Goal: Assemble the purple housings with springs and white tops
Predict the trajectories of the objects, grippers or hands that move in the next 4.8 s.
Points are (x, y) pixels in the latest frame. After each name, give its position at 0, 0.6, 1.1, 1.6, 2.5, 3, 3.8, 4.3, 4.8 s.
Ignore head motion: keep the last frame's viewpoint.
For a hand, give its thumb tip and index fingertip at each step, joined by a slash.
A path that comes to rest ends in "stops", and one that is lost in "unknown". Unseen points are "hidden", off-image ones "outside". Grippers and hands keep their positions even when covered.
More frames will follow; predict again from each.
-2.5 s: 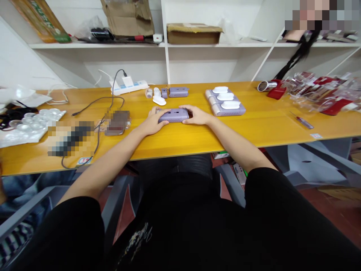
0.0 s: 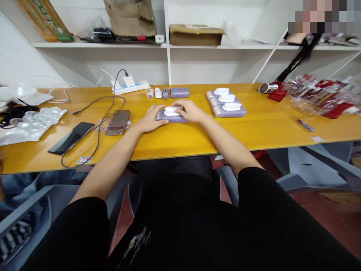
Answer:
purple housing body: (168, 117) (169, 118) (169, 119) (170, 119) (180, 124) (226, 129) (235, 123) stops
purple end cap: (185, 119) (183, 120) (183, 121) (185, 121) (194, 124) (241, 127) (249, 122) stops
white oval top: (171, 111) (170, 112) (170, 112) (171, 112) (179, 117) (230, 121) (236, 116) stops
left hand: (168, 122)/(166, 107) (170, 122)/(167, 109) (169, 122)/(167, 108) (170, 123)/(166, 107) (172, 126)/(170, 106) (170, 125)/(171, 110) (169, 124)/(170, 117) stops
right hand: (175, 112)/(169, 108) (173, 113)/(168, 104) (173, 113)/(168, 104) (173, 119)/(172, 109) (181, 125)/(176, 116) (233, 124)/(226, 121) (213, 102)/(208, 91) (173, 99)/(170, 83) (180, 100)/(179, 92)

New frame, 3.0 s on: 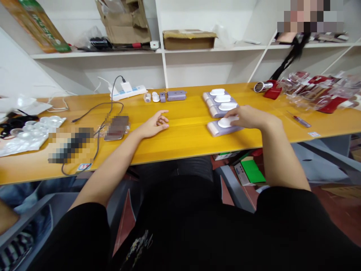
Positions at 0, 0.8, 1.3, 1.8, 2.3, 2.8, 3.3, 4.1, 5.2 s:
purple housing body: (223, 129) (231, 122) stops
purple end cap: (238, 126) (245, 121) stops
white oval top: (227, 121) (232, 116) stops
purple housing body: (177, 96) (177, 96) (177, 96) (170, 97) (176, 115) (176, 115) (176, 115) (176, 115) (179, 120)
white plastic insert: (148, 96) (148, 96) (148, 96) (148, 96) (148, 96) (148, 96) (148, 97) (151, 110) (169, 125)
clear plastic cap: (147, 99) (147, 99) (147, 99) (147, 99) (147, 99) (147, 99) (148, 102) (149, 108) (152, 121)
left hand: (168, 128)/(168, 113) (168, 127)/(168, 119) (166, 128)/(167, 122) (166, 127)/(167, 122) (165, 124)/(161, 114) (161, 120)/(157, 105) (155, 107)/(147, 99) (155, 116)/(152, 108) (156, 130)/(160, 117)
right hand: (230, 123)/(223, 121) (209, 103)/(204, 93) (170, 102)/(166, 87) (177, 103)/(176, 94) (169, 96)/(165, 88) (161, 93)/(158, 90) (170, 101)/(173, 98) (171, 100)/(171, 99) (172, 118)/(175, 117)

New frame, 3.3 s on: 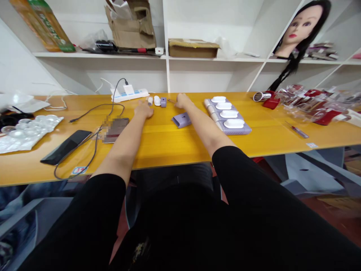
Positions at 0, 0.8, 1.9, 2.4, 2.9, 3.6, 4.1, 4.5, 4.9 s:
white plastic insert: (150, 101) (153, 114) (170, 130) (167, 125) (169, 120) (168, 121) stops
clear plastic cap: (149, 106) (151, 112) (153, 125) hidden hidden hidden hidden hidden hidden
left hand: (157, 111)/(149, 102) (156, 120)/(154, 111) (156, 134)/(161, 121) (168, 128)/(169, 124) (171, 123)/(169, 113) (168, 123)/(166, 110) (169, 125)/(167, 111) (168, 126)/(169, 111) (168, 127)/(170, 113)
right hand: (172, 105)/(175, 103) (173, 104)/(173, 104) (174, 122)/(177, 121) (181, 136)/(177, 121) (177, 134)/(178, 114) (177, 133)/(173, 112) (176, 132)/(172, 113) stops

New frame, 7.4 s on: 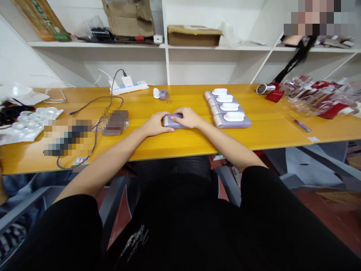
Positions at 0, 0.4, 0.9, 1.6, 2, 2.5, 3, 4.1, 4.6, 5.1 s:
purple housing body: (177, 122) (175, 121) (165, 125) stops
purple end cap: (163, 95) (163, 95) (163, 95) (157, 107) (159, 112) (157, 106) (166, 112) (163, 110) stops
metal coil spring: (169, 98) (169, 98) hidden hidden hidden (173, 102) (182, 93) (181, 107) (181, 108) (179, 110)
clear plastic cap: (166, 120) (164, 121) (147, 128) stops
left hand: (175, 132)/(172, 116) (173, 131)/(170, 115) (161, 120)/(158, 119) (158, 110)/(154, 103) (159, 114)/(156, 109) (160, 111)/(154, 104) (168, 121)/(165, 107) (166, 118)/(165, 107) (165, 116)/(165, 106) (164, 114)/(165, 106)
right hand: (170, 118)/(171, 117) (168, 117)/(168, 114) (166, 110)/(163, 92) (163, 111)/(161, 112) (165, 101)/(161, 95) (181, 110)/(175, 99) (176, 100)/(180, 97) (170, 113)/(176, 108) (169, 113)/(177, 109) (167, 114)/(176, 111)

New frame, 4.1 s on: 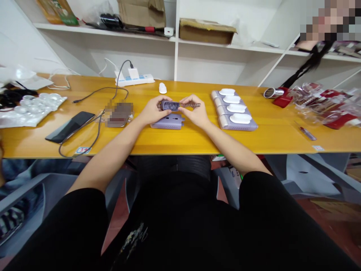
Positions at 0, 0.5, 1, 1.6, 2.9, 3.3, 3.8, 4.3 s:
purple end cap: (170, 105) (170, 105) (170, 105) (170, 105) (169, 105) (172, 106) (172, 100) (179, 102)
metal coil spring: (189, 105) (189, 105) (187, 107) (187, 107) (185, 107) (185, 105) (184, 80) (172, 79)
left hand: (171, 114)/(171, 102) (170, 112)/(172, 102) (169, 110)/(171, 102) (170, 110)/(170, 102) (168, 108)/(171, 102) (174, 114)/(175, 101) (176, 103)/(173, 100) (177, 108)/(178, 106)
right hand: (176, 109)/(183, 105) (176, 109)/(183, 106) (174, 110)/(182, 108) (174, 111)/(183, 108) (174, 110)/(179, 107) (174, 108)/(178, 104) (172, 110)/(177, 90) (171, 110)/(177, 86)

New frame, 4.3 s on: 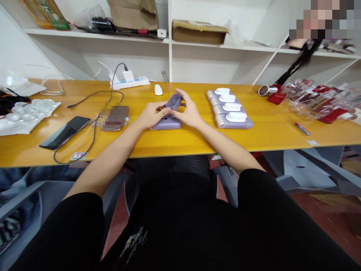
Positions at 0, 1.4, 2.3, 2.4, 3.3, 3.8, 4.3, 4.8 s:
purple end cap: (174, 102) (186, 115) (185, 116) stops
left hand: (173, 109)/(174, 107) (168, 125)/(168, 112) (170, 126)/(169, 113) (170, 126)/(169, 113) (171, 126)/(174, 112) stops
right hand: (167, 111)/(172, 87) (189, 124)/(176, 108) (185, 125)/(174, 109) (185, 125)/(174, 109) (184, 126)/(175, 111) (181, 127)/(176, 114) (180, 128)/(173, 111) (178, 129)/(173, 112)

